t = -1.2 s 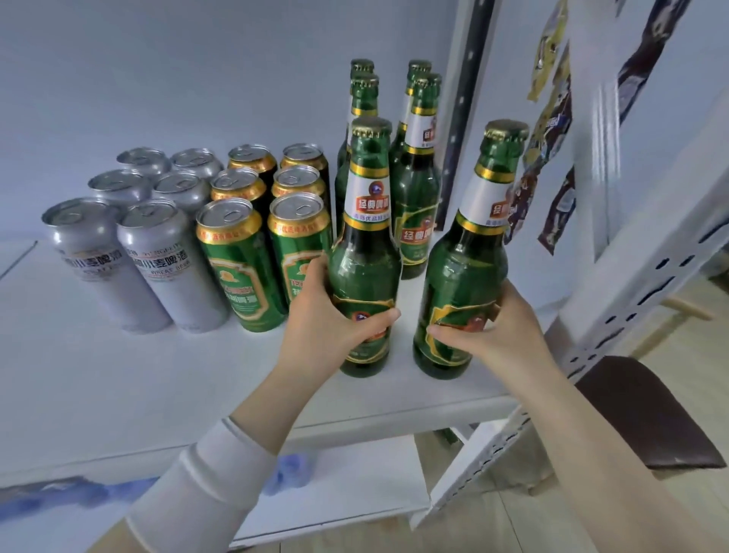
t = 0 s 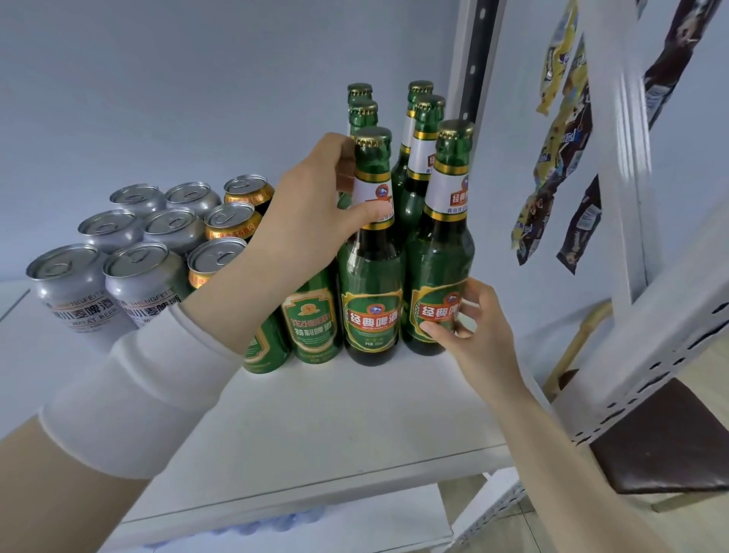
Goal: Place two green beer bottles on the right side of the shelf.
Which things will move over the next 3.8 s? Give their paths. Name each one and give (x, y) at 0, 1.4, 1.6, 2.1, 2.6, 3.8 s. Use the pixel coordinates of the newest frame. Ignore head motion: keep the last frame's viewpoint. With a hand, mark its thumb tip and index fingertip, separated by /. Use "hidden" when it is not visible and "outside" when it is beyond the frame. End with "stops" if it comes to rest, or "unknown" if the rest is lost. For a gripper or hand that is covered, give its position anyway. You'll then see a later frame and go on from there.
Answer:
left hand: (391, 200)/(366, 154) (387, 216)/(362, 161) (362, 223)/(343, 143) (240, 291)/(258, 228) (250, 288)/(262, 229) (79, 296)/(82, 242)
right hand: (420, 324)/(451, 281) (412, 326)/(449, 289) (416, 325)/(469, 287) (294, 344)/(339, 322) (296, 340)/(338, 324) (171, 356)/(216, 329)

